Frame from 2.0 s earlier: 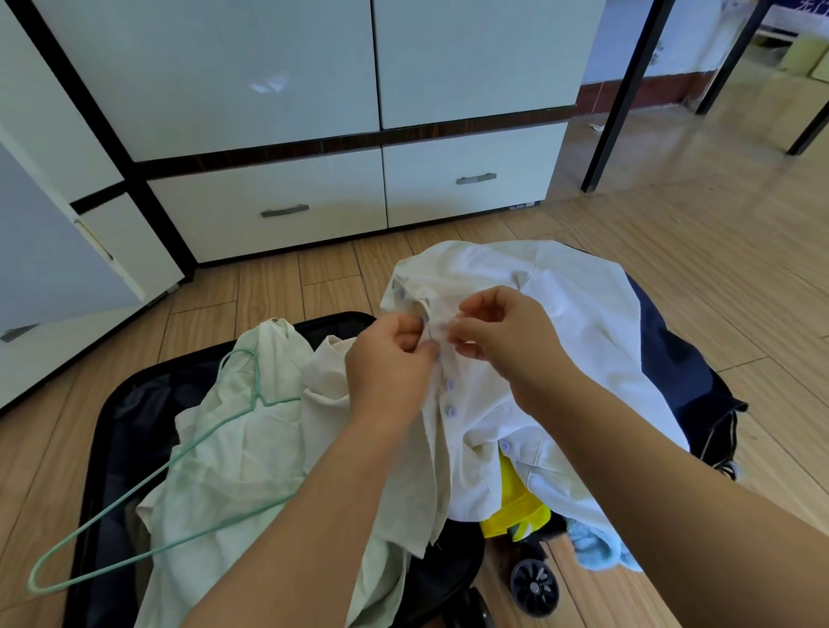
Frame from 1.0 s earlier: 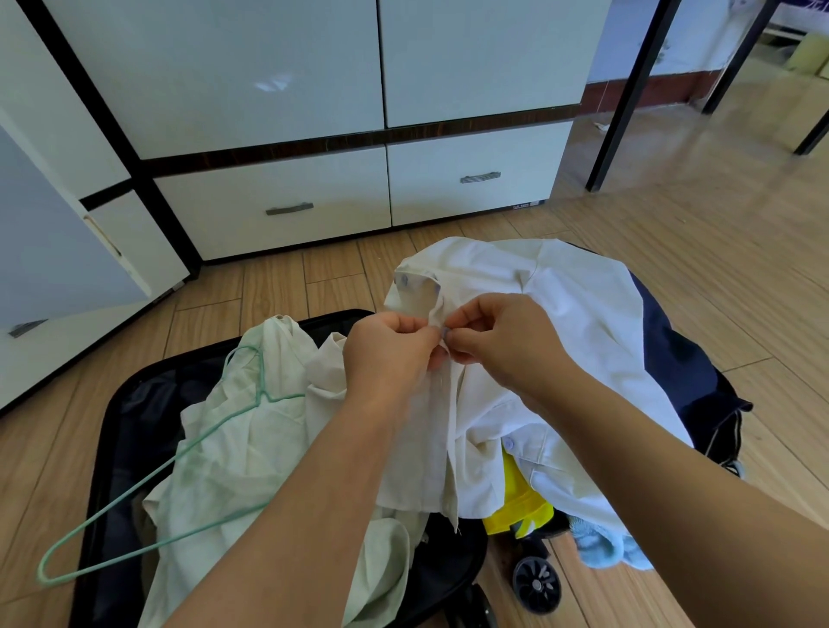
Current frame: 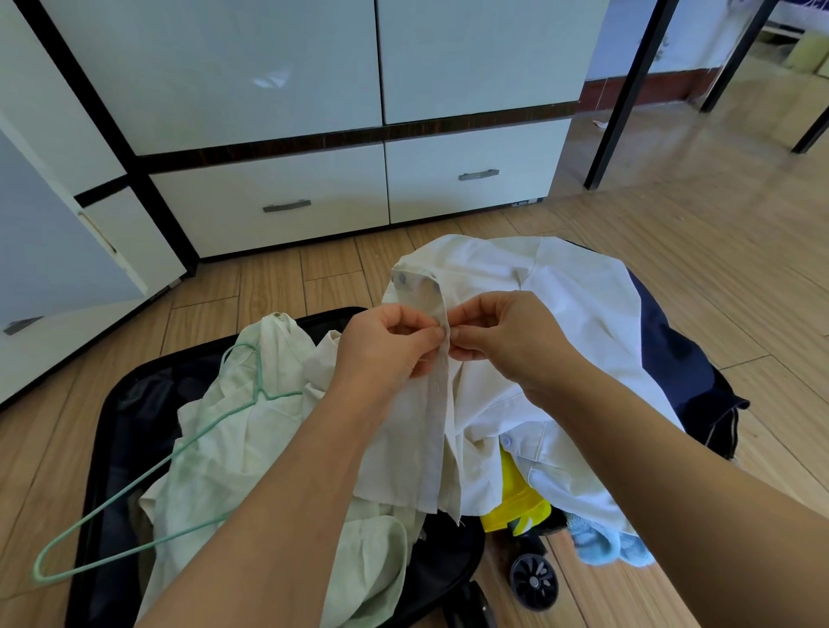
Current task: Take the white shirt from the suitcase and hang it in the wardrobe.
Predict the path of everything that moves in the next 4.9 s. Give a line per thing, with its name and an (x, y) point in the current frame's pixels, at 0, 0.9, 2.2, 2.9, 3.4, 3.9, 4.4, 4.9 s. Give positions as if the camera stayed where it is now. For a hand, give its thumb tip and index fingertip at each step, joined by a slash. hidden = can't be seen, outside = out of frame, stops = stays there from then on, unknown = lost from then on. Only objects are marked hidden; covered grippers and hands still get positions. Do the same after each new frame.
left hand: (444, 332)/(438, 329) (466, 324)/(446, 312) (441, 319)/(447, 318) (445, 334)/(442, 331) (446, 329)/(447, 335) (452, 341)/(445, 320) (438, 320)/(434, 326) (428, 318)/(434, 325)
right hand: (446, 335)/(443, 326) (457, 309)/(464, 301) (453, 324)/(451, 319) (449, 333)/(445, 326) (454, 326)/(455, 327) (452, 318)/(448, 303) (434, 337)/(442, 326) (448, 321)/(450, 327)

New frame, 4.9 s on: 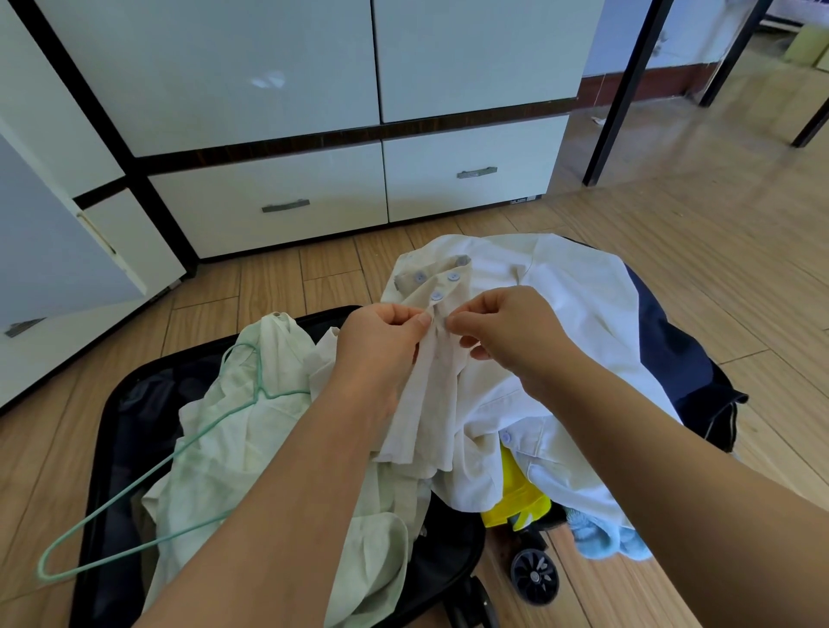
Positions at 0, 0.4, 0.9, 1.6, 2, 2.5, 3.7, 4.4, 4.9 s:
white button-up shirt: (490, 383) (490, 384) (488, 385) (488, 384) (495, 374) (491, 384) hidden (502, 174) (445, 340)
left hand: (426, 316)/(432, 322) (431, 314)/(439, 317) (438, 325)/(439, 323) (445, 320)/(443, 325) (459, 334)/(459, 339) (428, 303)/(420, 323) unknown
right hand: (446, 318)/(448, 325) (442, 317)/(442, 323) (445, 321)/(441, 325) (453, 322)/(450, 328) (486, 289)/(485, 276) (467, 253)/(463, 250) unknown

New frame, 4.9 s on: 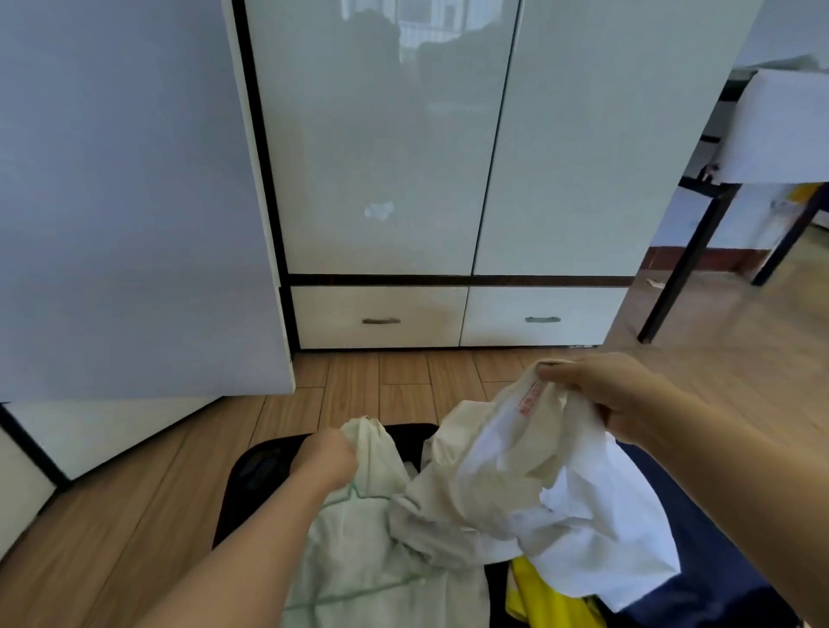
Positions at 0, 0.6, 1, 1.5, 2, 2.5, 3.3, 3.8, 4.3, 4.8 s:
white button-up shirt: (538, 492) (536, 468) (558, 430) (695, 151) hidden hidden hidden hidden hidden hidden
green wire hanger: (350, 537) (346, 507) (391, 349) hidden hidden hidden hidden hidden hidden hidden
left hand: (342, 453)/(347, 459) (355, 463)/(345, 473) (424, 351)/(425, 337) outside unknown
right hand: (532, 374)/(535, 378) (553, 302)/(558, 328) (585, 263)/(587, 298) outside unknown

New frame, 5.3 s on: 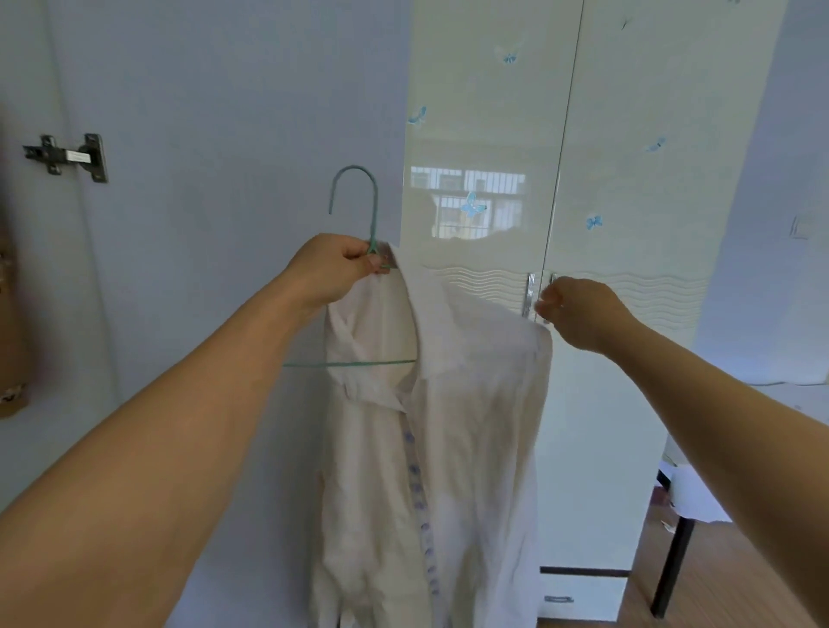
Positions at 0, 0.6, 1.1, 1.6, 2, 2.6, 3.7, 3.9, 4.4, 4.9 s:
white button-up shirt: (427, 453) (532, 466) (558, 483) (477, 455) (438, 439) (479, 489) (415, 443) (389, 431) (248, 352) (50, 257)
green wire hanger: (373, 311) (480, 294) (494, 290) (511, 329) (503, 317) (477, 375) (405, 267) (370, 242) (202, 164) outside
left hand: (382, 254)/(387, 256) (469, 343)/(439, 354) (486, 374)/(488, 378) (416, 323)/(422, 324) (346, 297)/(351, 279) (418, 297)/(407, 297) (332, 264)/(306, 284) (284, 219)/(259, 240) (65, 120)/(41, 152) outside
right hand: (535, 295)/(543, 302) (504, 246)/(506, 237) (526, 221)/(520, 277) (544, 282)/(545, 303) (539, 271)/(551, 292) (472, 325)/(507, 345) (473, 256)/(485, 275) (442, 237)/(448, 250) (334, 199)/(365, 235) (54, 56)/(94, 107)

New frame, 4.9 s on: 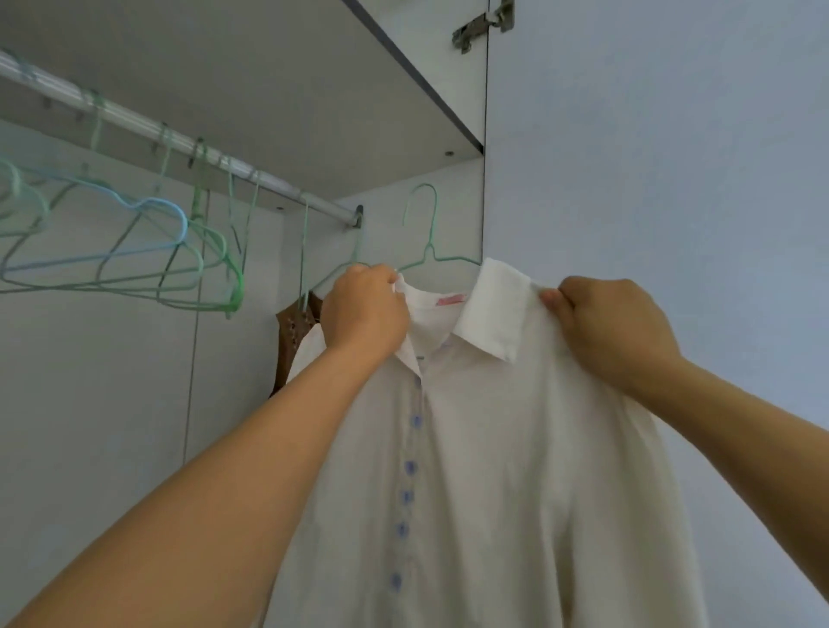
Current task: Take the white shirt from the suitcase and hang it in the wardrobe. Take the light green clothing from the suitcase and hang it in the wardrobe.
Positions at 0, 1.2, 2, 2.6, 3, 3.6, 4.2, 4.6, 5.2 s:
white button-up shirt: (479, 466) (365, 426) (351, 440) (351, 440) (351, 440) (351, 440) hidden hidden hidden
green wire hanger: (433, 285) (351, 258) (349, 274) (349, 274) (349, 274) hidden hidden hidden hidden
green wire hanger: (303, 285) (303, 285) (293, 282) (309, 256) (373, 316) outside hidden hidden hidden
left hand: (391, 287)/(391, 275) (346, 277)/(351, 254) (296, 300)/(305, 308) (332, 298)/(340, 306) (453, 357)/(434, 364) outside unknown
right hand: (550, 281)/(575, 323) (398, 286)/(405, 295) (291, 279)/(320, 295) (362, 279)/(352, 301) (432, 391)/(425, 417) outside unknown

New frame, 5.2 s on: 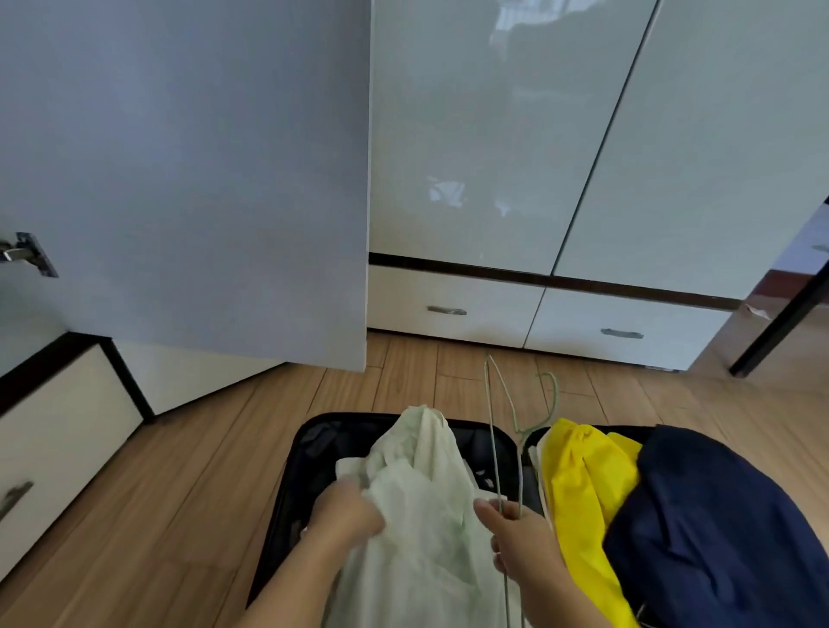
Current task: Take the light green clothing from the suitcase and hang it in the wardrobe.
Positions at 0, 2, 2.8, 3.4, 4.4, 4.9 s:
green wire hanger: (509, 460) (586, 379) (593, 474) (551, 440) (494, 417) (434, 423)
light green garment: (421, 531) outside (508, 608) outside (527, 618) outside
left hand: (378, 526)/(374, 507) (539, 460)/(524, 428) (380, 386)/(401, 387) (456, 376)/(447, 385) (414, 372)/(425, 387) (345, 406)/(364, 414)
right hand: (469, 504)/(476, 516) (536, 478)/(539, 463) (622, 555)/(606, 543) (576, 450)/(591, 432) (587, 461)/(600, 466) (605, 435)/(603, 443)

